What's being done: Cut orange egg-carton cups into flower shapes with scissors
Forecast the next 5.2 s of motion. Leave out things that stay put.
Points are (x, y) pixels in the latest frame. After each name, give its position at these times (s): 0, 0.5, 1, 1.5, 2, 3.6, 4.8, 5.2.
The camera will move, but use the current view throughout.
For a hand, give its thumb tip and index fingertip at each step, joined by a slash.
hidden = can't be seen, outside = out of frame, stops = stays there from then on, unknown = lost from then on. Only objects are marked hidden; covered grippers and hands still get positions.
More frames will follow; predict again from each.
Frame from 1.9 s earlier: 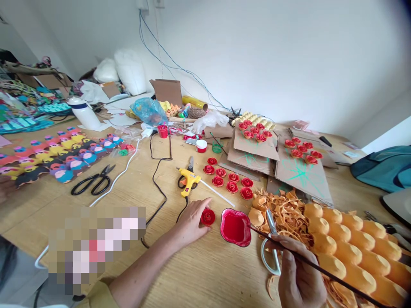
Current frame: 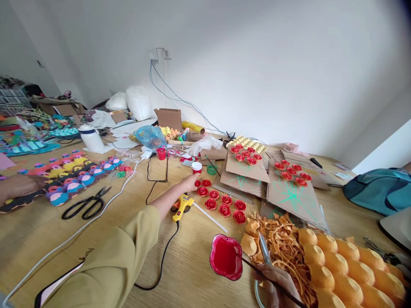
small bowl of red paint: (226, 257) (226, 257) (226, 257) (226, 257) (226, 257) (227, 262) (218, 241) (214, 234)
long dark paintbrush: (281, 291) (275, 291) (271, 306) (242, 271) (255, 262) hidden (225, 257) (220, 252)

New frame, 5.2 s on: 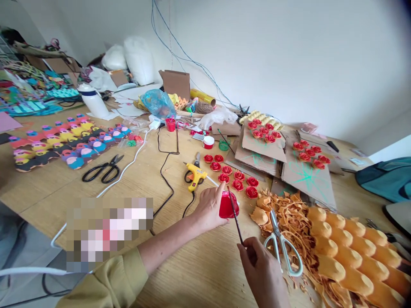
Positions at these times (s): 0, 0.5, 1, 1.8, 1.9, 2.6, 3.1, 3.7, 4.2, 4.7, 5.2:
orange egg-carton cup: (259, 216) (259, 216) (259, 216) (259, 216) (259, 216) (259, 216) (270, 216) (246, 290) (229, 294) (226, 293) (225, 288)
left hand: (229, 224)/(228, 183) (209, 226)/(207, 195) (200, 248)/(208, 230) (197, 248)/(207, 234) (197, 249)/(207, 235) (196, 247)/(207, 235) (196, 246)/(206, 236) (202, 265)/(208, 270) outside/(235, 283) outside/(234, 281) outside/(229, 275)
right hand: (239, 244)/(243, 254) (236, 238)/(239, 247) (241, 234)/(242, 243) (239, 233)/(241, 231) (239, 233)/(242, 231) (262, 221)/(264, 211) (268, 223)/(274, 213) (264, 298)/(253, 270) (242, 307)/(240, 284) (241, 289)/(237, 288) (264, 277)/(261, 260)

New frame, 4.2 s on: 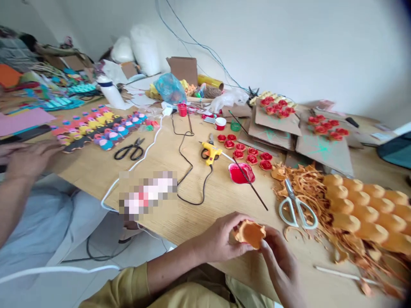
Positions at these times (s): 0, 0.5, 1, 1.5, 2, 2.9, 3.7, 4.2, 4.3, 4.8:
orange egg-carton cup: (250, 234) (247, 233) (246, 229) (237, 212) (236, 211) (232, 204) (235, 210) (238, 217) stops
white-handled scissors: (293, 202) (293, 202) (293, 202) (293, 201) (314, 205) (258, 228) (251, 226) (253, 226) stops
left hand: (254, 252)/(255, 225) (252, 251)/(254, 225) (248, 244)/(249, 221) (242, 224)/(237, 205) (242, 222)/(238, 204) (229, 207)/(235, 202) (238, 221)/(234, 200) (239, 227)/(240, 207) stops
right hand: (262, 242)/(259, 230) (260, 231)/(256, 232) (280, 222)/(277, 213) (291, 208)/(300, 209) (316, 216)/(322, 215) (251, 235)/(250, 240) (249, 234)/(251, 232) (248, 234)/(253, 232) (249, 235)/(254, 237) (249, 237)/(256, 245)

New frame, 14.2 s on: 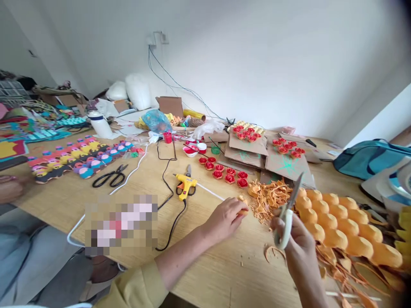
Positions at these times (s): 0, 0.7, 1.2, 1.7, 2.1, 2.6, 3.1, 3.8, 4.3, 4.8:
orange egg-carton cup: (242, 204) (246, 212) (247, 219) (246, 210) (235, 195) (229, 191) (231, 202) (234, 204) (235, 205) (236, 210)
white-handled scissors: (288, 210) (265, 213) (264, 213) (269, 217) (256, 222) (254, 226) (249, 230) (250, 228) (250, 225) (251, 224)
left hand: (243, 216)/(248, 214) (244, 229)/(253, 226) (246, 230)/(252, 214) (243, 215)/(243, 200) (233, 202)/(233, 189) (229, 198)/(226, 184) (240, 215)/(227, 194) (242, 216)/(234, 196) (242, 217)/(236, 197) (244, 223)/(238, 202)
right hand: (274, 222)/(273, 220) (252, 222)/(254, 222) (253, 228)/(256, 220) (255, 225)/(258, 221) (252, 232)/(255, 235) (248, 234)/(250, 236) (246, 237)/(249, 238) (246, 238)/(251, 241) (247, 232)/(249, 234) (248, 236)/(251, 238)

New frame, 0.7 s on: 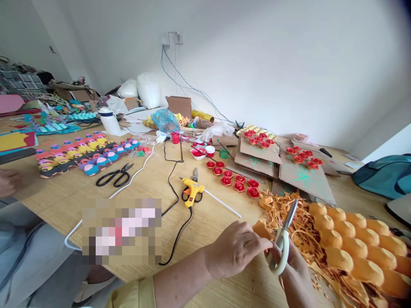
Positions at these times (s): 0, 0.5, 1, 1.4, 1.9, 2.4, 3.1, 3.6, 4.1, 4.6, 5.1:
orange egg-carton cup: (262, 230) (265, 239) (263, 228) (250, 209) (243, 203) (245, 216) (248, 220) (250, 221) (251, 226) stops
white-handled scissors: (283, 233) (281, 232) (288, 238) (272, 242) (269, 246) (263, 250) (265, 247) (264, 244) stops
left hand: (260, 250)/(270, 247) (263, 253)/(270, 234) (260, 234)/(258, 214) (248, 218)/(247, 201) (244, 212)/(239, 195) (256, 233)/(241, 207) (258, 235)/(248, 209) (258, 236)/(250, 211) (261, 245)/(253, 217) (259, 241)/(252, 217) (256, 238)/(249, 216)
right hand: (268, 242)/(268, 241) (269, 248)/(271, 239) (272, 246)/(274, 240) (267, 253)/(270, 256) (263, 255)/(264, 256) (260, 259)/(262, 259) (260, 259)/(265, 263) (262, 253)/(264, 254) (262, 257)/(266, 260) (263, 258)/(267, 263) (261, 257)/(268, 264)

